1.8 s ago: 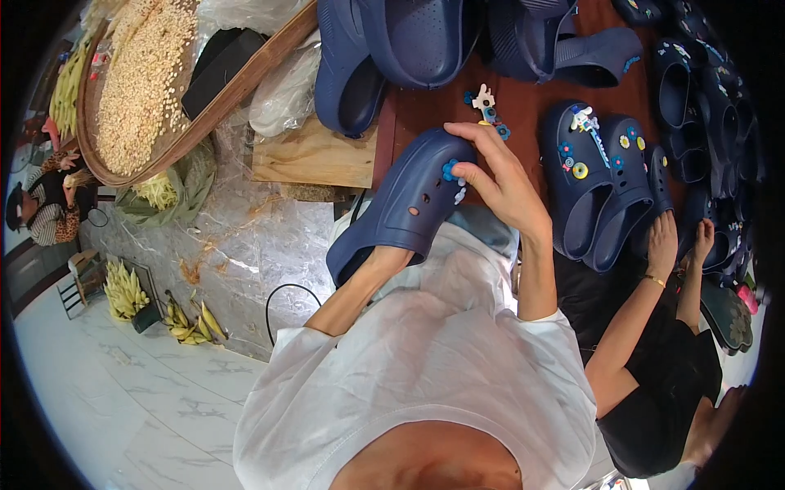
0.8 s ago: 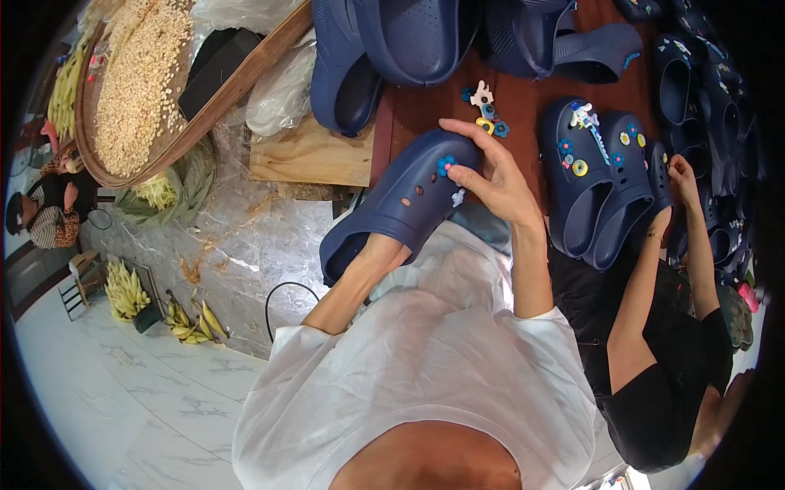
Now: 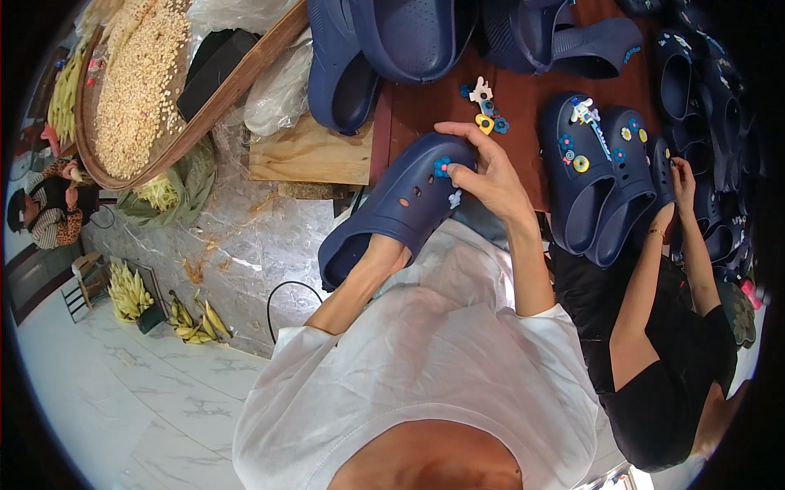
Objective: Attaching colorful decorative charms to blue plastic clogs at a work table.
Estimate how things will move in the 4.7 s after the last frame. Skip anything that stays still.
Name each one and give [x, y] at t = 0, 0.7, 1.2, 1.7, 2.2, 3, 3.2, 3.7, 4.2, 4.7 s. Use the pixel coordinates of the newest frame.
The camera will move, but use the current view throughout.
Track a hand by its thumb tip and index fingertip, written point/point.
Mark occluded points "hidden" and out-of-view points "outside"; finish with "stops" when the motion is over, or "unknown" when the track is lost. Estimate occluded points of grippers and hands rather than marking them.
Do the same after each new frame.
small red charm: hidden hidden hidden hidden [486, 145] [480, 135] [437, 162] [432, 170] [429, 176] [425, 178]
left hand: [409, 180]/[426, 165] [395, 188]/[408, 172] [393, 196]/[418, 165] [412, 190]/[422, 162] [400, 173]/[422, 156] [404, 171]/[424, 158] [410, 179]/[424, 162] [422, 205]/[420, 184] [422, 210]/[420, 187] [420, 207]/[414, 181]
right hand: [448, 172]/[438, 131] [442, 152]/[444, 119] [485, 138]/[485, 122] [503, 131]/[509, 122] [490, 153]/[497, 147] [489, 141]/[486, 130] [449, 163]/[446, 154] [442, 170]/[438, 163] [437, 177]/[434, 166] [431, 181]/[435, 174]

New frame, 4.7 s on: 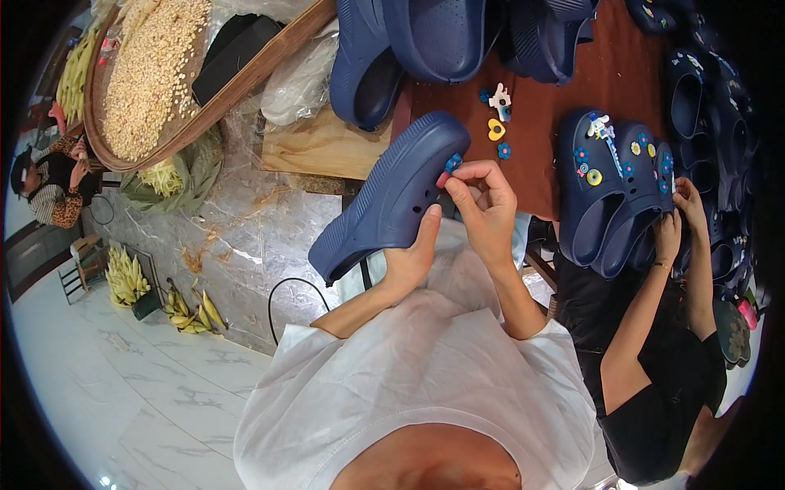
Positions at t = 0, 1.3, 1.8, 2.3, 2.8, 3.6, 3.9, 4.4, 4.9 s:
small red charm: [443, 179] [443, 175] [430, 166] [431, 166] [417, 164] [422, 139] stops
swirl lollipop charm: [504, 114] [504, 114] [504, 114] [504, 114] [504, 114] [508, 115] [486, 145] [489, 129] [489, 129]
left hand: [436, 208]/[431, 182] [436, 215]/[431, 192] [425, 206]/[419, 181] [421, 198]/[421, 166] [409, 193]/[417, 168] [428, 182]/[426, 148] [441, 188]/[437, 159] [432, 186]/[429, 164] [435, 178]/[431, 161]
right hand: [450, 183]/[453, 176] [441, 177]/[466, 146] [432, 171]/[453, 130] [442, 162]/[467, 125] [440, 157]/[452, 128] [511, 115]/[513, 109] [494, 144]/[492, 133] [503, 127]/[504, 120] [499, 107]/[512, 97]

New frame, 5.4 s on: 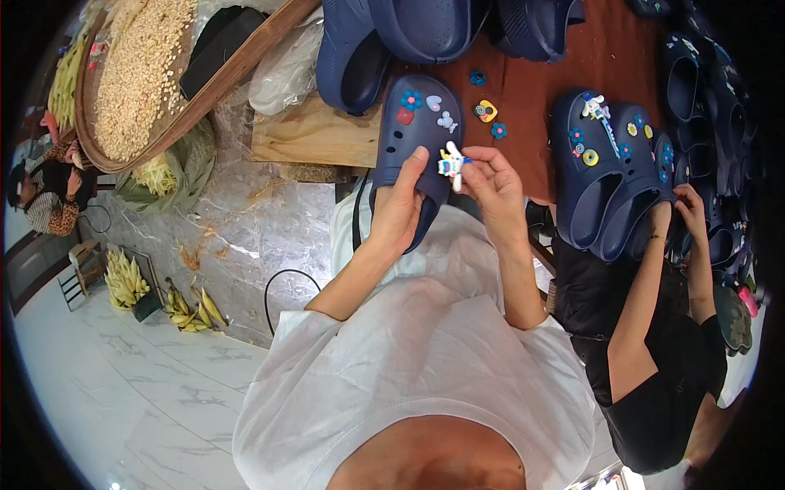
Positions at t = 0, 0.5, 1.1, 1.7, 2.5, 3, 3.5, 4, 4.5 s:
small red charm: [405, 116] [406, 122] [405, 121] [398, 116] [396, 114] [395, 115] [403, 115] [436, 122] [420, 132]
swirl lollipop charm: [480, 110] [480, 110] [480, 110] [480, 110] [480, 110] [480, 110] [482, 117] [428, 145] [411, 153]
left hand: [418, 148]/[424, 142] [415, 159]/[422, 150] [444, 193]/[440, 169] [398, 167]/[411, 149] [386, 158]/[409, 141] [380, 159]/[403, 142] [382, 158]/[401, 137] [411, 167]/[421, 142] [408, 154]/[412, 134]
right hand: [468, 163]/[463, 153] [456, 166]/[456, 163] [449, 167]/[451, 165] [455, 158]/[461, 144] [441, 185]/[448, 164] [470, 138]/[475, 127] [482, 123]/[485, 110] [430, 155]/[433, 136] [423, 170]/[415, 143]

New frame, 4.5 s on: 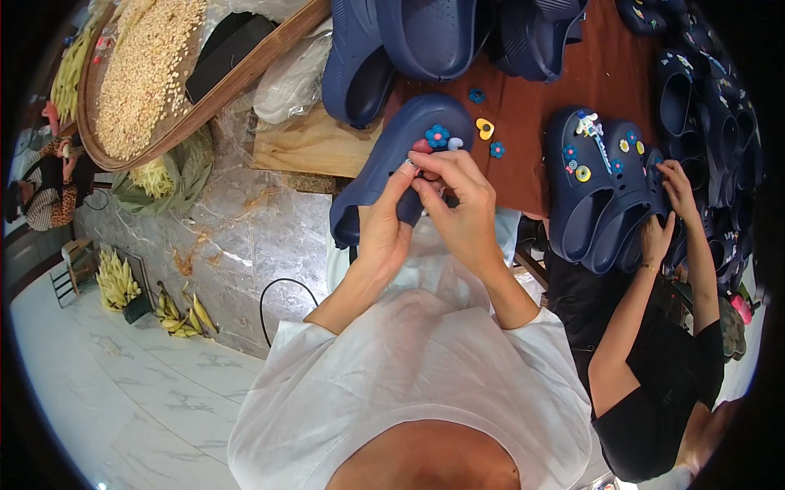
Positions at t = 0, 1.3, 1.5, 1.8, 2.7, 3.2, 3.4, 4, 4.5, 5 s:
small red charm: [421, 146] [432, 172] [425, 173] [419, 164] [449, 154] [449, 161] [447, 158] [428, 155] [412, 141] [478, 121]
white cartoon bunny charm: hidden [438, 227] [434, 227] [430, 218] hidden hidden hidden hidden [440, 193] [504, 197]
swirl lollipop charm: [412, 165] [419, 185] [412, 187] [407, 180] [440, 173] [439, 180] [434, 174] [415, 167] [401, 156] [466, 142]
yellow charm: [485, 129] [485, 129] [485, 129] [485, 126] [430, 191] [421, 193] [414, 184] [402, 172] [393, 165] [458, 154]
left hand: [409, 167]/[413, 148] [388, 188]/[411, 180] [381, 191]/[408, 180] [375, 185]/[402, 171] [406, 190]/[428, 178] [418, 202]/[426, 183] [416, 195]/[419, 178] [389, 180]/[394, 170] [387, 158]/[404, 144] [448, 145]/[470, 129]
right hand: [422, 183]/[416, 156] [479, 103]/[483, 86] [492, 106]/[494, 96] [486, 124]/[495, 113] [439, 195]/[447, 184] [434, 208]/[432, 193] [431, 202]/[428, 189] [417, 204]/[411, 187] [431, 215]/[470, 181] [423, 227]/[463, 192]

